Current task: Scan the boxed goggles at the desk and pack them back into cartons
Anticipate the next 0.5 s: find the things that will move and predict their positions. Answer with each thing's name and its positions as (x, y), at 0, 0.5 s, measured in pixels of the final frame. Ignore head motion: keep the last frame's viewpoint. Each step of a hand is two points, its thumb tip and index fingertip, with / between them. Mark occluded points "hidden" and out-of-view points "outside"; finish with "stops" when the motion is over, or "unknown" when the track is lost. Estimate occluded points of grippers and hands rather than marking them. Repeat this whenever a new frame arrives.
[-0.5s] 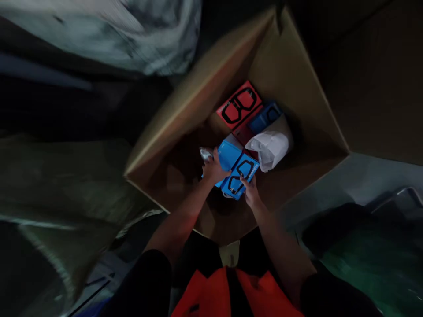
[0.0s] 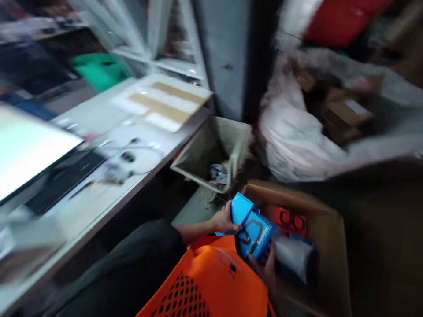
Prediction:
blue goggles box: (223, 239) (97, 277)
blue goggles box: (227, 249) (134, 265)

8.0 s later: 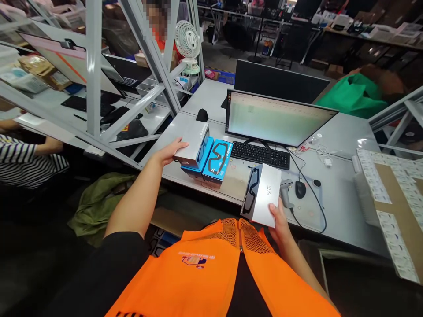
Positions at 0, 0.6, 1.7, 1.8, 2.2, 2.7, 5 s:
silver goggles box: (262, 195) (254, 195) (263, 199) (266, 195) (262, 183) (263, 177) hidden
left hand: (189, 144)/(188, 139) (187, 140)/(189, 145) (261, 206)/(256, 196) (267, 205)/(261, 196) (266, 194)/(255, 183) (261, 190)/(247, 171) (204, 146)/(186, 128)
right hand: (270, 203)/(270, 193) (262, 203)/(263, 193) (265, 208)/(274, 196) (272, 206)/(278, 194) (283, 192)/(289, 189) (287, 187)/(287, 189) (279, 191)/(288, 189)

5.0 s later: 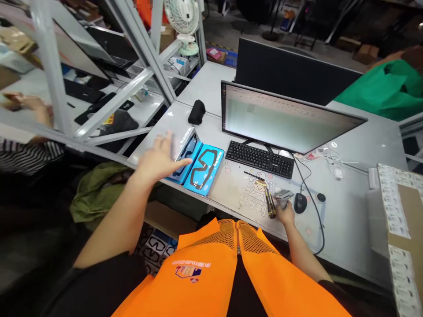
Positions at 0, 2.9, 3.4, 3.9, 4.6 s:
blue goggles box: (183, 171) (183, 171) (183, 162) (182, 153) (258, 176)
silver goggles box: (178, 145) (158, 153) stops
grey handheld barcode scanner: (284, 197) (281, 203) (290, 202) (296, 207) (305, 207)
right hand: (276, 204)/(286, 201) (278, 209)/(279, 212) (283, 207)/(284, 206) (289, 212)/(289, 211) (298, 213)/(300, 218)

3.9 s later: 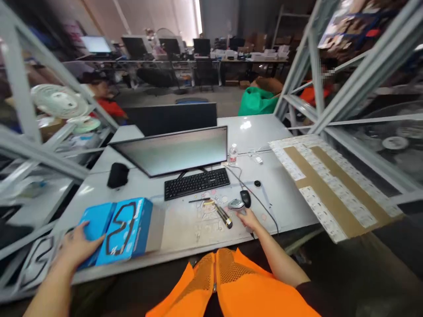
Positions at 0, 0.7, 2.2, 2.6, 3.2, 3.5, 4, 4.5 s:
blue goggles box: (93, 229) (151, 204) (197, 235) (155, 235) (101, 234) (97, 236) (92, 244) (92, 244)
blue goggles box: (126, 229) (126, 229) (126, 229) (126, 229) (126, 229) (126, 229) (132, 223) (176, 218)
grey handheld barcode scanner: (237, 205) (242, 200) (228, 201) (220, 199) (217, 210) (216, 209) (220, 208) (225, 205)
left hand: (114, 227)/(92, 219) (152, 237)/(121, 208) (179, 238)/(192, 230) unknown
right hand: (236, 213)/(238, 212) (240, 209)/(246, 212) (226, 212)/(233, 215) (216, 209)/(225, 211) (213, 220)/(221, 224) (212, 220)/(221, 222) (217, 218)/(225, 218) (222, 217)/(230, 217)

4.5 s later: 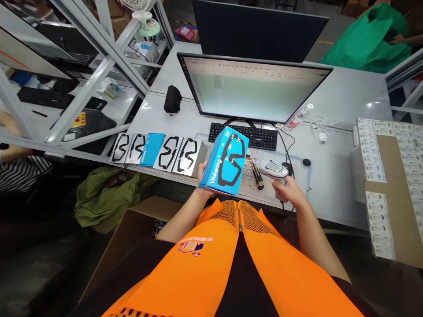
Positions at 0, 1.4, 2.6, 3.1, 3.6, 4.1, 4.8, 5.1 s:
blue goggles box: (226, 161) (228, 174) (113, 139) (103, 138) stops
silver goggles box: (169, 153) (169, 153) (169, 153) (169, 155) (151, 140) (185, 156) (130, 135) (134, 139)
grey handheld barcode scanner: (274, 170) (221, 187) (252, 167) (246, 168) (243, 171) (236, 147) (233, 155) (239, 161)
left hand: (208, 159)/(226, 158) (224, 196)/(210, 176) (129, 150)/(103, 142) (168, 155)/(161, 145) (158, 154)/(141, 135) (179, 171)/(169, 149) (142, 145)/(121, 131) (141, 145)/(128, 138)
right hand: (269, 180)/(274, 182) (224, 194)/(228, 188) (249, 176)/(254, 179) (241, 176)/(247, 180) (238, 178)/(245, 182) (229, 158)/(235, 161) (227, 165)/(234, 170) (232, 170)/(238, 172)

